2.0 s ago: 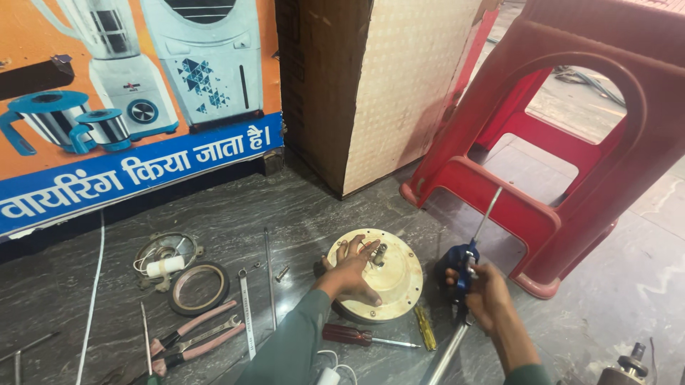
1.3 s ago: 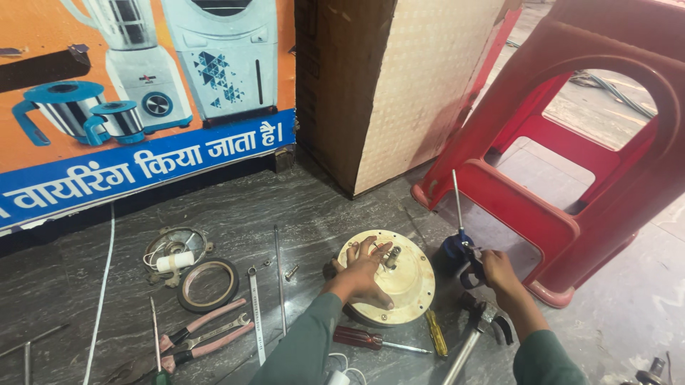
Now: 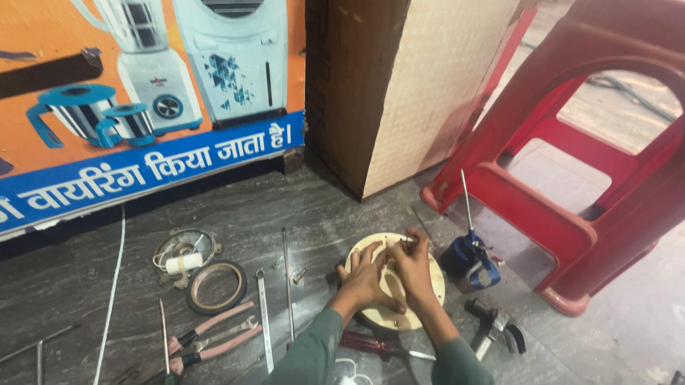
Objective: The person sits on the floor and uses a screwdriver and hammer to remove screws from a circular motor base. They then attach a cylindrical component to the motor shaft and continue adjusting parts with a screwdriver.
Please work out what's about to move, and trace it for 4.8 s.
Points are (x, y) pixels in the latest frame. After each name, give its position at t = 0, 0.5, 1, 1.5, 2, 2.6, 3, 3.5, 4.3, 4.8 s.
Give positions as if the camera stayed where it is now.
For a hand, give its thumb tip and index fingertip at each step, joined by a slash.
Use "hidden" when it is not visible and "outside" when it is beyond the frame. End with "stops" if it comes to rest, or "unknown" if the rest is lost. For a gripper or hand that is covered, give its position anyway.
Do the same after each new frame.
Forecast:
round cream fan motor: (394, 280) (396, 284) (408, 305) (391, 289) (408, 283) (406, 272) (392, 294) (402, 293) (384, 291) (385, 288)
left hand: (399, 318)/(394, 250) (370, 263)/(358, 229) (381, 352)/(394, 312) (416, 283)/(430, 269) (410, 293)/(424, 289) (405, 273)/(419, 284) (344, 214)/(377, 228) (342, 263)/(375, 260) (327, 289)/(348, 277) (330, 290)/(342, 285)
right hand: (391, 242)/(404, 231) (397, 220)/(392, 241) (430, 229)/(432, 259) (426, 220)/(423, 251) (447, 216)/(443, 249) (452, 208)/(444, 221) (430, 228)/(428, 258) (408, 234)/(406, 263) (394, 230)/(391, 256) (394, 227)/(392, 250)

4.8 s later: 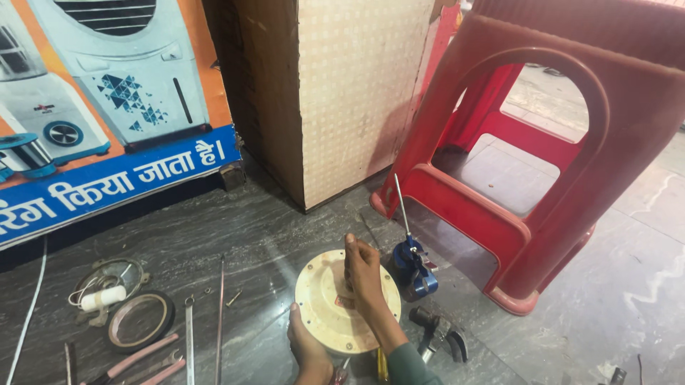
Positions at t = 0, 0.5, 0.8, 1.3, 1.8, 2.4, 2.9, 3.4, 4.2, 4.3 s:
round cream fan motor: (347, 301) (337, 292) (340, 291) (352, 292) (360, 291) stops
left hand: (292, 307)/(307, 300) (293, 297)/(298, 292) (298, 295)/(296, 291) (322, 302)/(307, 275) (383, 289)/(374, 247) (376, 285)/(372, 244) (376, 287)/(374, 242) (380, 287)/(374, 240) (358, 295)/(355, 241) (354, 294)/(354, 243)
right hand: (348, 237)/(348, 261) (333, 286)/(353, 244) (333, 292)/(354, 251) (345, 292)/(366, 243) (485, 228)/(502, 196) (531, 223)/(565, 182) (481, 206)/(513, 166) (425, 221)/(452, 182) (343, 271)/(367, 239) (341, 274)/(361, 243)

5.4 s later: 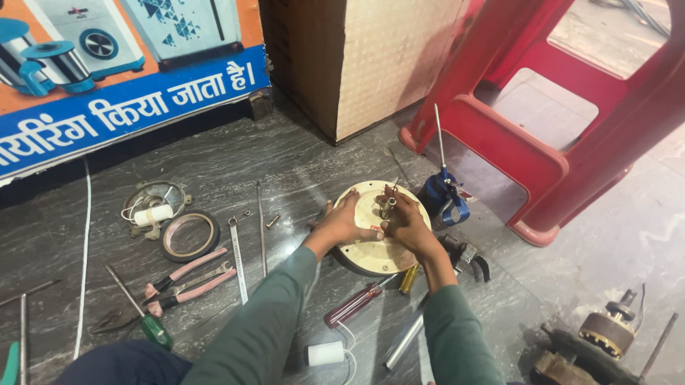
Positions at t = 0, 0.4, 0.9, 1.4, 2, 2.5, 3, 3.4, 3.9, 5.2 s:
round cream fan motor: (381, 227) (353, 223) (347, 222) (350, 222) (350, 221) (350, 221) (350, 221) (353, 210) stops
left hand: (382, 240)/(357, 190) (363, 246)/(329, 184) (373, 245)/(361, 193) (376, 245)/(363, 196) (376, 239)/(364, 191) (349, 246)/(362, 192) (356, 238)/(357, 203) (362, 239)/(363, 195) (303, 225)/(295, 210) (188, 219)/(172, 202)
right hand: (379, 227)/(381, 191) (352, 226)/(360, 184) (366, 195)/(362, 191) (368, 182)/(362, 190) (375, 193)/(393, 187) (371, 200)/(377, 177) (367, 208)/(390, 188) (363, 194)/(378, 172) (371, 206)/(379, 197) (293, 237)/(301, 226)

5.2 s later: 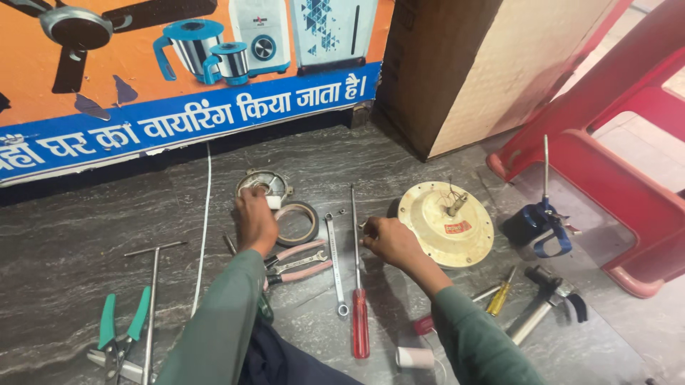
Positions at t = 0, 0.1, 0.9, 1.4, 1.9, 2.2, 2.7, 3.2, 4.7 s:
off-white cylindrical capacitor with printed label: (269, 201) (263, 201) (419, 202) (455, 213) (456, 236) (460, 232) (449, 220) (450, 228) (481, 238)
small translucent plastic capacitor holder: hidden hidden (400, 203) (430, 221) (438, 238) (443, 236) (434, 227) (425, 227) (382, 200)
left hand: (272, 207)/(261, 190) (259, 201)/(240, 192) (393, 206)/(394, 199) (432, 230)/(431, 217) (431, 249)/(434, 241) (436, 242)/(434, 234) (431, 233)/(428, 230) (426, 232)/(417, 228) (377, 210)/(379, 202)
right hand: (362, 241)/(369, 232) (370, 241)/(377, 234) (436, 209)/(426, 201) (450, 233)/(453, 208) (465, 229)/(450, 224) (473, 229)/(457, 224) (465, 237)/(444, 236) (444, 249)/(464, 241) (470, 250)/(479, 223)

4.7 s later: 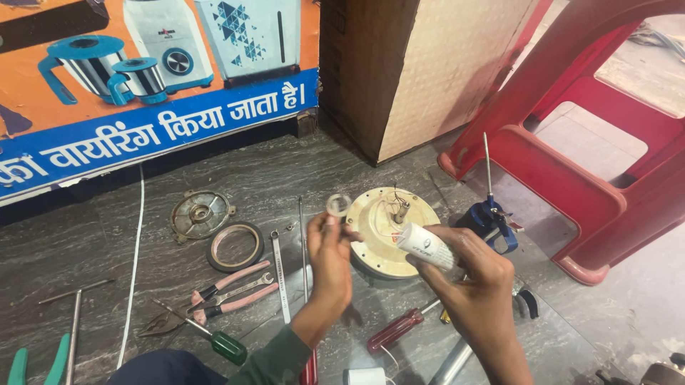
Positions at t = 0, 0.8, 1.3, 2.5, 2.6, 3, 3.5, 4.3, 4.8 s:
off-white cylindrical capacitor with printed label: (427, 246) (417, 246) (434, 238) (567, 372) stops
white cylindrical capacitor with wires: (366, 378) (366, 378) (366, 378) (366, 378) (353, 378) (353, 342) (432, 239) (404, 244) (413, 207)
small translucent plastic capacitor holder: (337, 210) (372, 227) (344, 220) (368, 233) (366, 232) (363, 231) (369, 242) (356, 232) (357, 186)
left hand: (332, 221)/(335, 212) (366, 216)/(384, 222) (335, 209)/(349, 205) (372, 238)/(358, 222) (370, 237)/(357, 222) (365, 236)/(353, 222) (374, 247)/(374, 236) (381, 232)/(383, 229) (392, 199)/(393, 191)
right hand: (420, 258)/(427, 230) (408, 259)/(417, 239) (421, 257)/(431, 226) (375, 347)/(369, 326) (360, 362)/(361, 347) (348, 348)/(350, 311) (439, 235)/(440, 234) (443, 237)/(425, 230) (406, 254)/(397, 257)

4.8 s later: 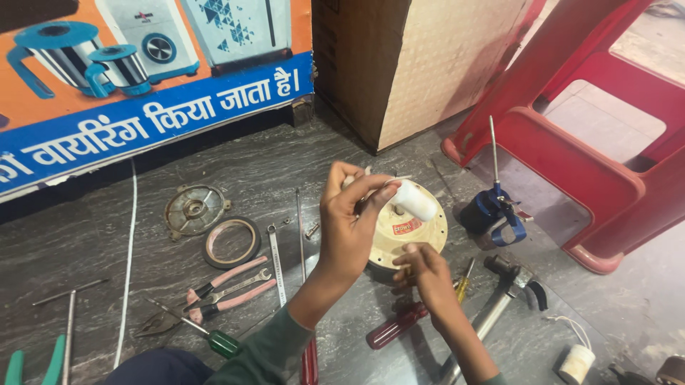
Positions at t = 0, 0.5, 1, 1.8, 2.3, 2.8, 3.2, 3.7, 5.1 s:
white cylindrical capacitor with wires: (413, 200) (425, 190) (389, 230) (357, 282) (335, 257) (360, 295) stops
small translucent plastic capacitor holder: (355, 178) (353, 167) hidden hidden hidden (384, 242) (398, 227) (403, 219) (404, 219)
left hand: (392, 190)/(393, 181) (390, 173)/(394, 167) (380, 211)/(377, 205) (361, 251)/(350, 229) (339, 245)/(344, 235) (386, 242)/(386, 226) (391, 228)/(391, 211) (395, 221)/(395, 199) (391, 220)/(386, 204)
right hand: (409, 245)/(400, 248) (387, 262)/(386, 265) (400, 256)/(396, 259) (403, 253)/(401, 248) (388, 269)/(384, 262) (400, 249)/(397, 241) (413, 232)/(412, 223) (414, 228)/(414, 222) (422, 232)/(430, 222)

